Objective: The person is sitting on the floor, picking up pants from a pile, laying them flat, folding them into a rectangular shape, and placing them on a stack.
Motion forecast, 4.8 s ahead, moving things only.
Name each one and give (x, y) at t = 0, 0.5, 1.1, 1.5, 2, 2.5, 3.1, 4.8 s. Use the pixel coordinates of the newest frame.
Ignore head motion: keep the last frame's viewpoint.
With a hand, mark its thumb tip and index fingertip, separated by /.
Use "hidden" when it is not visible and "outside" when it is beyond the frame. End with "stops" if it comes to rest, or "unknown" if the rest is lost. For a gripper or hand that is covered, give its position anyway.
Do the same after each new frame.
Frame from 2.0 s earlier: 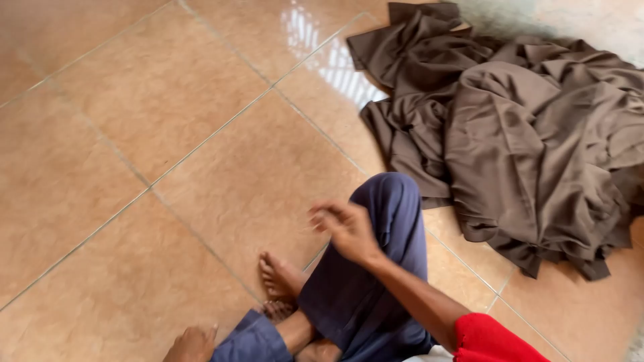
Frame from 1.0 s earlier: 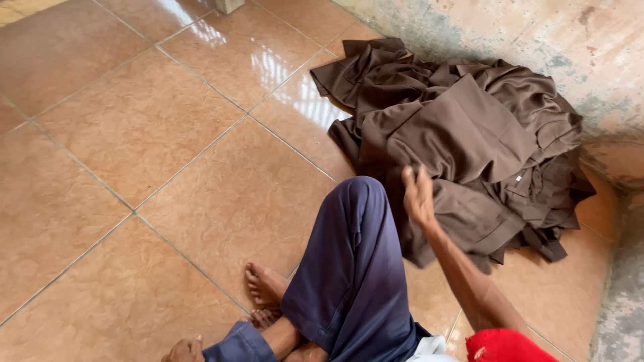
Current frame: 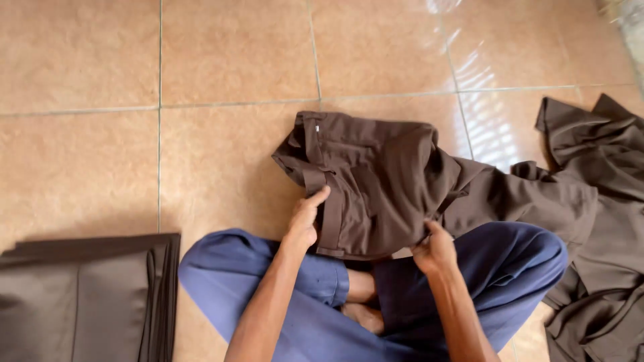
brown trousers: (418, 186) (416, 185) (412, 184) (410, 187) (405, 181) (402, 181) (419, 183) (390, 85)
left hand: (341, 177)/(312, 189) (371, 247)/(377, 240) (284, 180)/(265, 186) (304, 187)/(287, 177) (281, 174)/(285, 180) (338, 190)/(338, 175) (334, 194)/(334, 177) (230, 129)/(244, 112)
right hand: (429, 218)/(425, 218) (354, 177)/(386, 155) (428, 225)/(427, 209) (413, 212)/(421, 207) (470, 196)/(463, 182) (372, 206)/(363, 175) (339, 206)/(345, 164) (420, 166)/(415, 147)

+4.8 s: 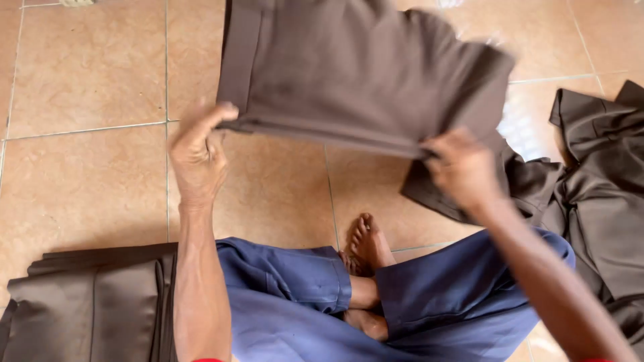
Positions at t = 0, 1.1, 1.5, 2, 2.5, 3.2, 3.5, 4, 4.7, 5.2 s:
brown trousers: (387, 85) (357, 148) (355, 151) (343, 125) (365, 167) (332, 101) (345, 150) (348, 131) (303, 145) (334, 124)
left hand: (223, 137)/(235, 120) (204, 191)/(191, 194) (198, 193)/(187, 194) (180, 166)/(181, 161) (94, 152)/(94, 139) (157, 150)/(153, 142) (177, 201)/(172, 207) (339, 190)/(332, 158) (264, 160)/(278, 144) (224, 151)/(232, 135)
right hand: (435, 162)/(429, 142) (396, 173)/(397, 171) (394, 214)/(391, 195) (450, 152)/(436, 141) (540, 121)/(538, 113) (479, 144)/(485, 144) (393, 197)/(390, 195) (377, 181)/(370, 174) (399, 173)/(392, 161) (462, 141)/(455, 132)

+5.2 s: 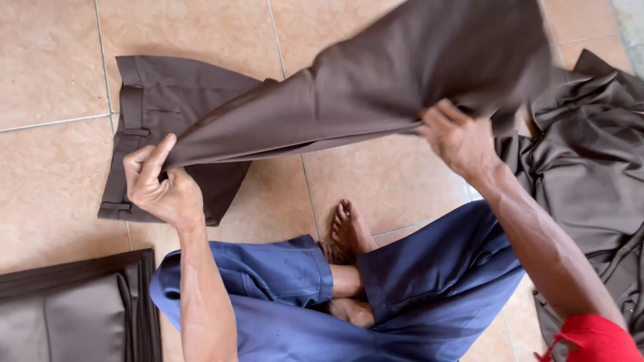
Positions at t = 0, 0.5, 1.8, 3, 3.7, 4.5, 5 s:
brown trousers: (292, 116) (248, 150) (237, 151) (228, 145) (267, 147) (278, 141) (278, 142)
left hand: (167, 156)/(175, 138) (151, 172)/(144, 141) (147, 176)/(138, 145) (164, 158)/(146, 140) (207, 165)/(225, 152) (227, 193)/(228, 194) (235, 198)/(237, 192)
right hand: (427, 124)/(419, 115) (419, 160)/(420, 156) (391, 182)/(389, 176) (368, 116)/(371, 110) (545, 131)/(539, 119) (463, 158)/(454, 141) (440, 148)/(443, 145)

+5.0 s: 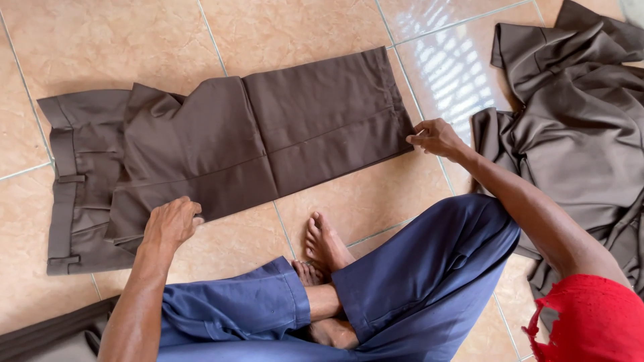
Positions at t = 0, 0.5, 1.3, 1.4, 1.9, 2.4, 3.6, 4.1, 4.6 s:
brown trousers: (231, 156) (227, 156) (227, 158) (229, 158) (238, 150) (235, 147) (238, 139) (242, 143) (240, 147)
left hand: (195, 220)/(198, 212) (179, 217)/(186, 218) (191, 228)/(186, 228) (194, 229)/(187, 229) (235, 190)/(229, 170) (298, 146)/(287, 123) (246, 90)/(227, 73) (305, 110)/(291, 88) (305, 118)/(292, 96)
right hand: (409, 139)/(412, 135) (411, 148)/(416, 147) (401, 153)/(412, 148) (401, 155)/(410, 155) (406, 154)/(417, 147) (421, 149)/(434, 143) (411, 111)/(416, 114) (411, 102)/(417, 112) (406, 126)/(415, 131)

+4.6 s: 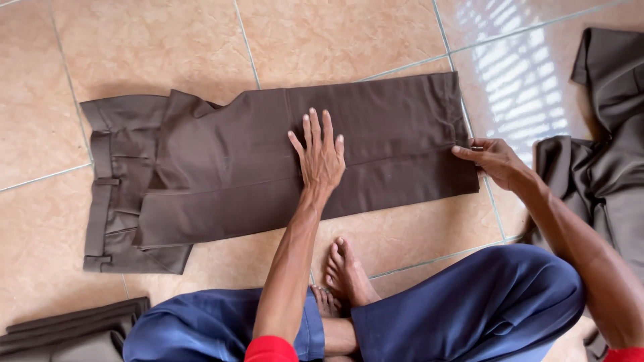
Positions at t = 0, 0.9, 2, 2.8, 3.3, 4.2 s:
brown trousers: (272, 166) (332, 188) (258, 182) (263, 182) (273, 173) (274, 161)
left hand: (339, 138)/(326, 115) (440, 244)/(422, 217) (438, 245)/(424, 244) (429, 251)/(422, 252) (337, 242)/(326, 220) (292, 221)/(279, 215)
right hand: (452, 149)/(462, 155) outside/(622, 104) (408, 157)/(421, 158) (408, 148)/(427, 132) (422, 140)/(427, 140) (397, 165)/(418, 142)

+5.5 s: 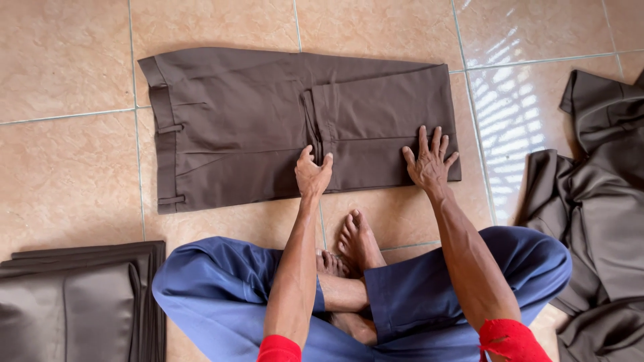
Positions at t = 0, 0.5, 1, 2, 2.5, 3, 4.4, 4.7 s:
brown trousers: (297, 131) (295, 125) (299, 126) (289, 133) (296, 139) (232, 141) (294, 143) (293, 143)
left hand: (328, 157)/(311, 147) (333, 122)/(319, 109) (325, 159)/(298, 131) (350, 217)/(331, 192) (340, 203)/(326, 187) (344, 191)/(342, 192) (245, 182)/(232, 183) (237, 182)/(225, 186)
right hand: (406, 148)/(423, 128) (406, 143)/(425, 127) (414, 141)/(437, 125) (438, 140)/(454, 141) (464, 123)/(465, 120) (190, 162)/(193, 132) (379, 162)/(384, 158) (371, 172)/(381, 162)

